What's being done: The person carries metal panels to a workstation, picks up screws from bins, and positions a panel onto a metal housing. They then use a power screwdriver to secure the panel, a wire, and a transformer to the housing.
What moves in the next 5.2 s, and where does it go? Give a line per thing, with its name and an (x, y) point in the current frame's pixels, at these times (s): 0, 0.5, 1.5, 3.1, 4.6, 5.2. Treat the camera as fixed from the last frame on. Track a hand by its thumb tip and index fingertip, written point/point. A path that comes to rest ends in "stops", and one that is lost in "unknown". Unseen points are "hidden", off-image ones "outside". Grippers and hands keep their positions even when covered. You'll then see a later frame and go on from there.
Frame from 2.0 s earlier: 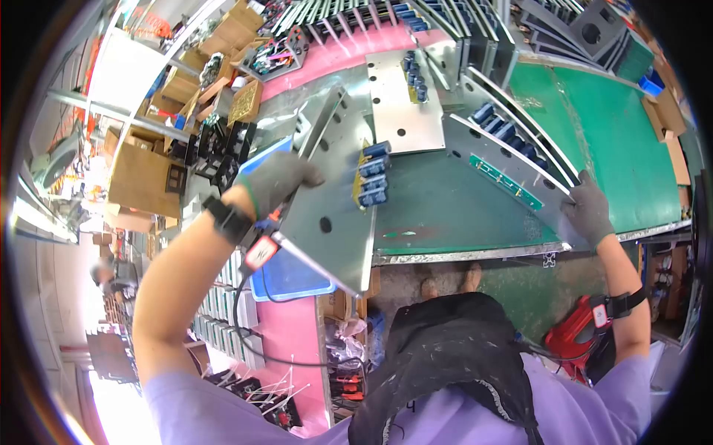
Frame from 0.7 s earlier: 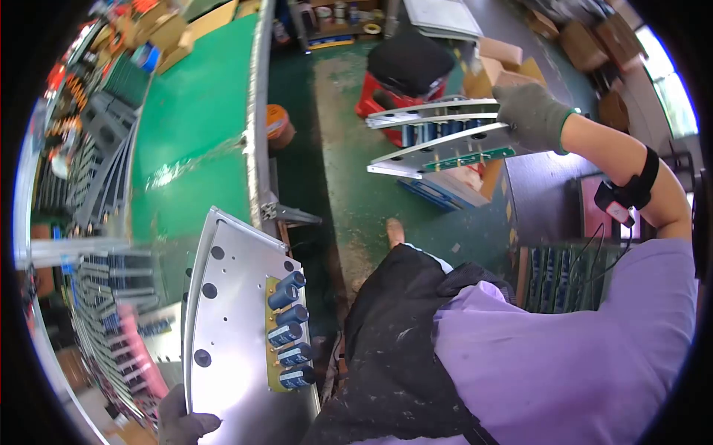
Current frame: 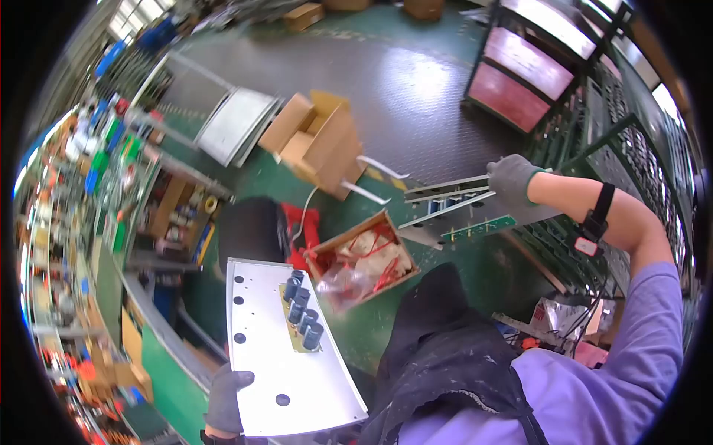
stack of metal panels with capacitor boards: (287, 347) (319, 87) (263, 23) (182, 36) (145, 60) (118, 67)
stack of metal panels with green circuit boards: (462, 211) (460, 110) (392, 22) (217, 18) (169, 43) (147, 61)
left hand: (248, 377)/(265, 356) (288, 75)/(301, 84) (249, 19)/(253, 26) (178, 36)/(179, 38) (142, 61)/(143, 61) (116, 67)/(117, 69)
right hand: (508, 199)/(503, 188) (494, 106)/(495, 105) (413, 13)/(417, 10) (223, 9)/(227, 8) (170, 36)/(172, 35) (149, 53)/(149, 53)

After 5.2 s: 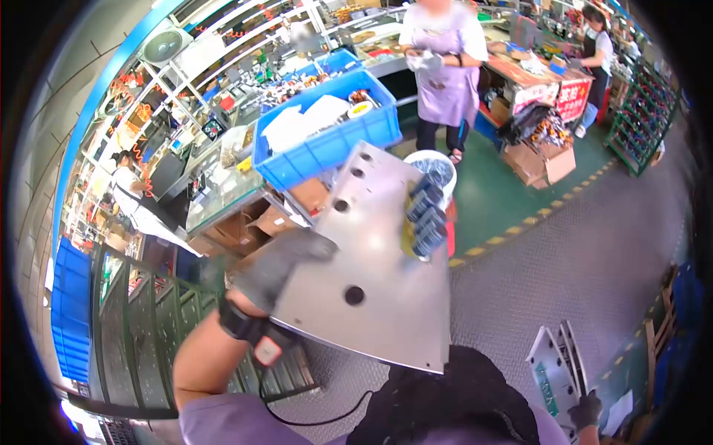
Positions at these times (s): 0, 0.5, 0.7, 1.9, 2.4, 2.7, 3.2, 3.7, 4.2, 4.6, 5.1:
stack of metal panels with capacitor boards: (373, 261) (286, 97) (291, 122) (298, 123) (298, 123) (298, 123) (298, 123) (298, 123) (298, 123) (298, 123) hidden
stack of metal panels with green circuit boards: (557, 376) (533, 266) (511, 253) (450, 161) (380, 72) (383, 104) (364, 95) (356, 105) (356, 105) (356, 105) hidden
metal panel with green circuit board: hidden hidden hidden hidden hidden hidden (358, 78) (340, 90) (327, 11) outside outside
left hand: (332, 249)/(362, 243) (264, 98)/(273, 97) (272, 125)/(277, 125) (432, 214)/(447, 214) (395, 145)/(392, 134) (371, 201)/(377, 196) (390, 99)/(358, 94) (335, 97)/(330, 104) outside/(309, 0) outside (357, 10)/(358, 5)
right hand: (567, 413)/(581, 406) (564, 292)/(570, 283) (546, 275)/(555, 268) (469, 135)/(479, 109) (380, 50)/(381, 52) (384, 84)/(385, 84) (367, 62)/(365, 66) (403, 79)/(399, 86) (423, 41)/(413, 38) (391, 5)/outside outside

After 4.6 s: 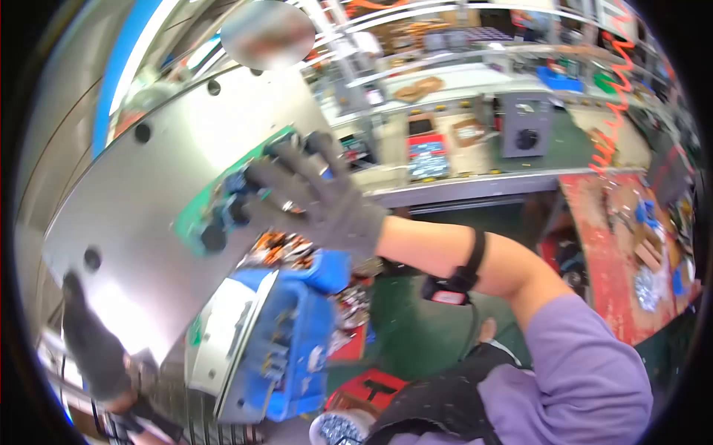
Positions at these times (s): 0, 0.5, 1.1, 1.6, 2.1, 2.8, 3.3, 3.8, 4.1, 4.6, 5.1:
metal panel with green circuit board: (178, 206) (408, 25) (455, 46) (467, 64) (471, 75) (472, 80) (484, 101) (489, 112) (489, 112) (492, 113) (511, 126)
dark gray metal housing with fan: (524, 125) (524, 125) (507, 141) (510, 155) stops
black wire with white connector: hidden hidden hidden (522, 100) (517, 92) (509, 81) (524, 92) stops
beige pallet carrying a gray fan housing: hidden hidden hidden (390, 89) (390, 89) (390, 89) (390, 89) (390, 89) (390, 89) (390, 89) (331, 155)
left hand: (74, 306)/(80, 283) (305, 110)/(312, 92) (435, 47)/(436, 50) (455, 63)/(454, 70) (459, 75)/(458, 78) (463, 83)/(460, 88) (477, 98)/(475, 100) (482, 116)/(473, 126) (479, 119)/(472, 130) (484, 122)/(478, 126) (401, 192)/(391, 185)
right hand: (282, 211)/(256, 204) (433, 48)/(426, 24) (552, 134)/(550, 144) (522, 98)/(520, 98) (509, 108)/(504, 108) (509, 89)/(507, 90) (504, 101)/(506, 111) (511, 102)/(509, 107) (511, 107)/(510, 110) (515, 112)/(515, 114) (530, 117)/(530, 119)

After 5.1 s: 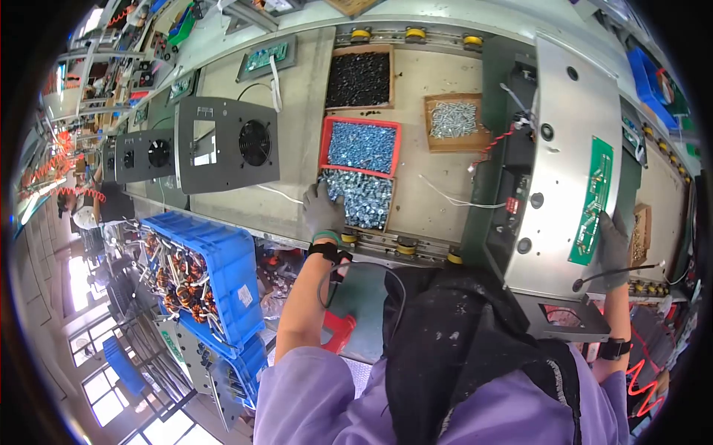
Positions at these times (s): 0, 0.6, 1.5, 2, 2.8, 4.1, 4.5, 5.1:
metal panel with green circuit board: (570, 178) (581, 180) (578, 178) (579, 180) (573, 178) (575, 175) (586, 173) (575, 169)
beige pallet carrying a gray fan housing: (228, 145) (231, 142) (231, 142) (231, 142) (231, 142) (231, 142) (247, 134) (214, 143)
left hand: (344, 198)/(331, 181) (373, 194)/(354, 175) (370, 158)/(372, 152) (386, 158)/(386, 153) (360, 143)/(363, 136) (359, 166)/(358, 159) (341, 201)/(342, 191) (297, 203)/(297, 184)
right hand: (604, 213)/(602, 196) (615, 222)/(614, 206) (614, 219)/(612, 202) (613, 224)/(613, 208) (610, 218)/(608, 201) (613, 212)/(612, 197) (620, 217)/(616, 202) (614, 209)/(610, 194)

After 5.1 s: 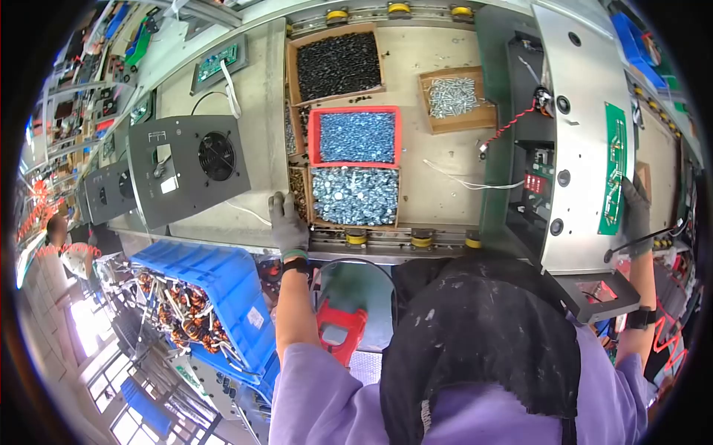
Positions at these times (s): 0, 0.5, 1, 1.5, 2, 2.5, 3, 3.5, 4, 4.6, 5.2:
metal panel with green circuit board: (588, 145) (590, 149) (594, 155) (602, 147) (609, 164) stops
dark gray metal housing with fan: (544, 211) (544, 211) (544, 211) (544, 211) (544, 211) (544, 211) (544, 211) (544, 211) (544, 211) (544, 211) (589, 211)
red and gray power screwdriver: hidden hidden hidden hidden (600, 295) (581, 300) (548, 329) (527, 320) (526, 319) (525, 280) (534, 286)
beige pallet carrying a gray fan housing: (192, 167) (199, 143) stops
small brass screw: hidden hidden hidden hidden hidden hidden (524, 272) (526, 271) (535, 262) (549, 214) (549, 218)
left hand: (293, 213)/(291, 193) (304, 199)/(302, 187) (312, 190)/(309, 180) (311, 187)/(304, 182) (277, 167)/(274, 171) (362, 237)/(353, 231) (528, 259)/(523, 270) (536, 258)/(527, 264) (547, 249)/(537, 261) (543, 178)/(540, 172) (556, 187)/(538, 196)
right hand: (625, 179)/(618, 164) (625, 182)/(619, 167) (625, 179)/(618, 163) (608, 159)/(603, 149) (636, 228)/(643, 217) (571, 298)/(571, 287) (526, 346)/(550, 309) (509, 344)/(527, 314) (524, 346)/(516, 327) (509, 318)/(516, 288) (509, 312)/(528, 286)

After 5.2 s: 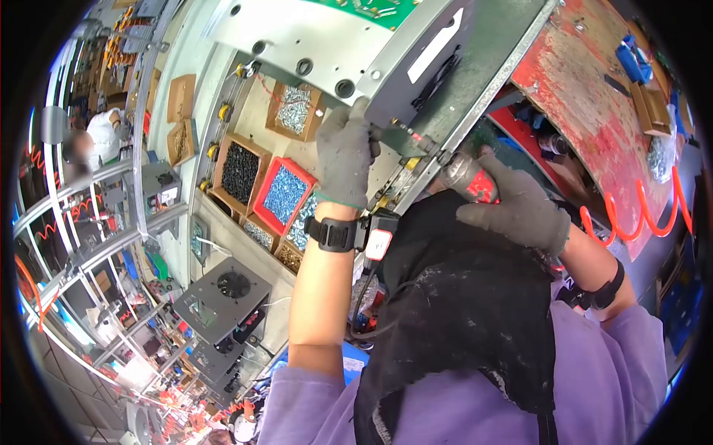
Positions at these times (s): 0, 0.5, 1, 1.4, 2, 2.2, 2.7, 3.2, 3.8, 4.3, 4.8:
metal panel with green circuit board: (317, 39) (317, 39) (317, 39) (317, 39) (317, 39) (317, 39) outside outside (334, 51) stops
dark gray metal housing with fan: (421, 61) (410, 45) stops
red and gray power screwdriver: (466, 176) (493, 208) (488, 203) (481, 211) (523, 118) (518, 92) (529, 89) (527, 88) (580, 107) hidden hidden
small brass screw: hidden hidden hidden (414, 166) (470, 36) (457, 16) (466, 18) (459, 26) hidden hidden hidden
left hand: (364, 102)/(374, 121) (322, 206)/(320, 207) (372, 175)/(375, 169) (400, 153)/(417, 160) (419, 161)/(425, 158) (331, 143)/(337, 153) (409, 27)/(437, 2) (439, 23)/(449, 1) (234, 89)/(222, 81) (320, 207)/(300, 203) (293, 206)/(295, 204)
right hand: (463, 225)/(473, 178) (494, 250)/(504, 201) (485, 244)/(496, 195) (483, 241)/(489, 203) (528, 155)/(525, 123) (523, 134)/(515, 91) (544, 119)/(535, 93) (540, 116)/(534, 81) (580, 127)/(573, 117) (589, 102)/(593, 101) unknown

